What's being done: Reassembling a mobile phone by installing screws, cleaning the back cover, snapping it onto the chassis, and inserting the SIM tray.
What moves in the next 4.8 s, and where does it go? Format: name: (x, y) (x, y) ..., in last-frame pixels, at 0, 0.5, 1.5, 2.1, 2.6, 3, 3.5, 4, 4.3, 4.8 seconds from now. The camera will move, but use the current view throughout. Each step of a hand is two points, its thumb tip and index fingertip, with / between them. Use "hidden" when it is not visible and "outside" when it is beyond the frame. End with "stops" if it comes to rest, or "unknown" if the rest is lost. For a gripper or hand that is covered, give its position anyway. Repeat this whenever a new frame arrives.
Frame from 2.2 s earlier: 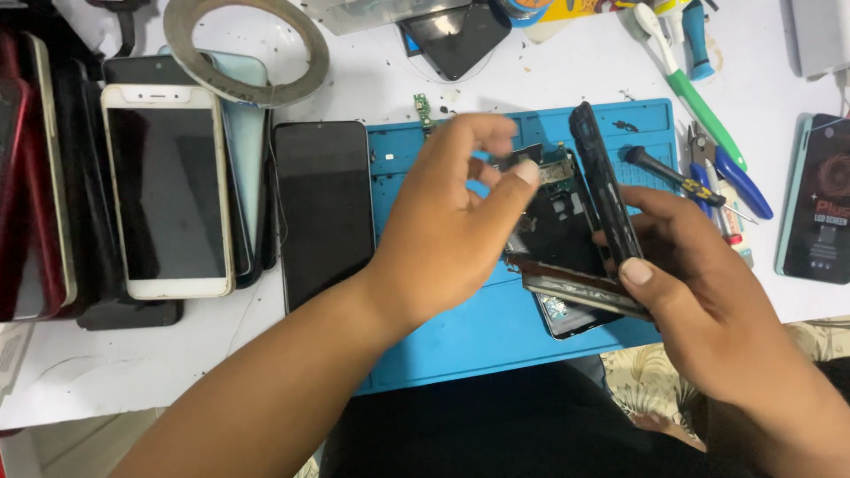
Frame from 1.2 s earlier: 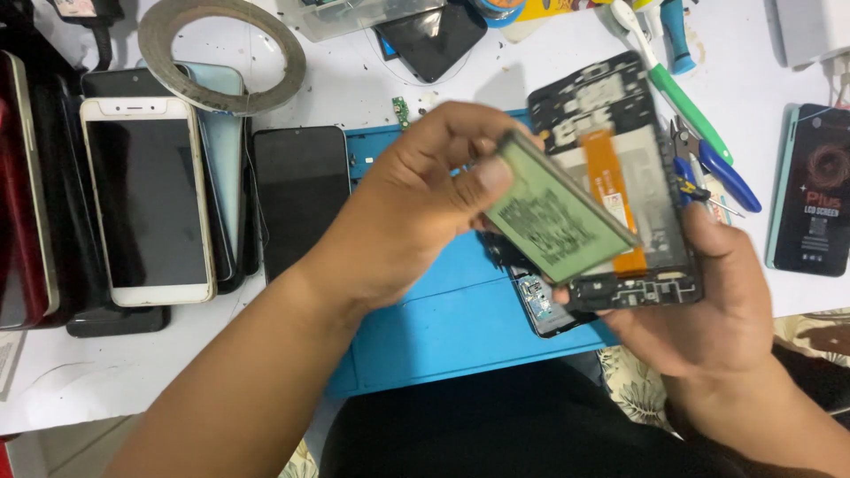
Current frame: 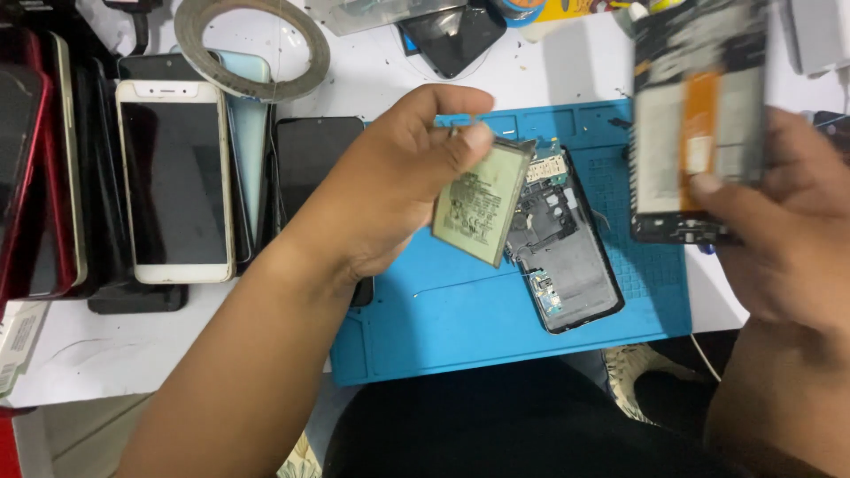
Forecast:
flat silver phone battery: (481, 199) (436, 192) (454, 193) (475, 192) (465, 205) (466, 209) (470, 213) (481, 221) stops
black phone chassis with orange flex cable: (699, 119) (610, 142) (602, 130) stops
curved metal tweezers: hidden hidden (585, 191) (551, 201) (513, 212) (503, 220) (494, 227) (496, 249) (495, 242) (499, 250)
left hand: (482, 131)/(492, 111) (459, 144)/(457, 96) (480, 129)/(484, 110) (479, 129)/(505, 96) (485, 131)/(504, 101) (495, 139)/(510, 108) (497, 145)/(516, 111) (505, 155)/(530, 123) (506, 155)/(531, 121) (507, 162)/(528, 125)
right hand: (697, 179)/(715, 113) (638, 176)/(669, 117) (609, 204)/(626, 209) (640, 191)/(640, 171) (527, 217)/(519, 196) (510, 226)/(505, 206) (501, 233)/(493, 213) (505, 255)/(495, 235) (509, 238)/(502, 229) (511, 262)/(501, 246)

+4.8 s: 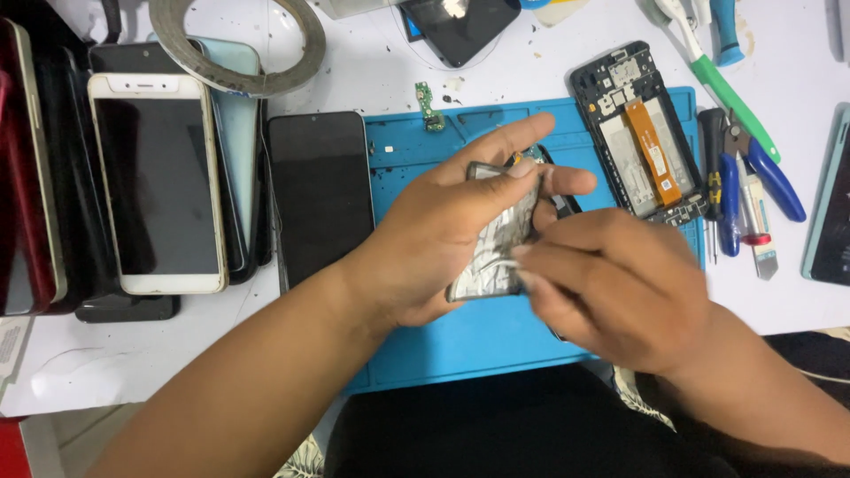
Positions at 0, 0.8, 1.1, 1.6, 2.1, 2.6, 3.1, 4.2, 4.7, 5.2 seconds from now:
curved metal tweezers: (515, 264) (509, 266) (512, 274) (514, 269) (535, 266) (507, 271) (509, 286) (567, 231) (564, 234) (557, 232)
left hand: (526, 167)/(548, 120) (525, 164)/(545, 121) (528, 167)/(548, 122) (530, 164)/(547, 120) (530, 162)/(545, 118) (518, 158)/(533, 109) (523, 158)/(541, 109) (536, 172)/(555, 118) stops
right hand: (528, 278)/(517, 260) (525, 265)/(517, 252) (525, 282)/(514, 263) (528, 270)/(522, 257) (543, 276)/(540, 254) (517, 279)/(512, 258) (516, 297)/(506, 273) (572, 226)/(576, 222) (568, 231)/(574, 229) (561, 230)/(571, 227)

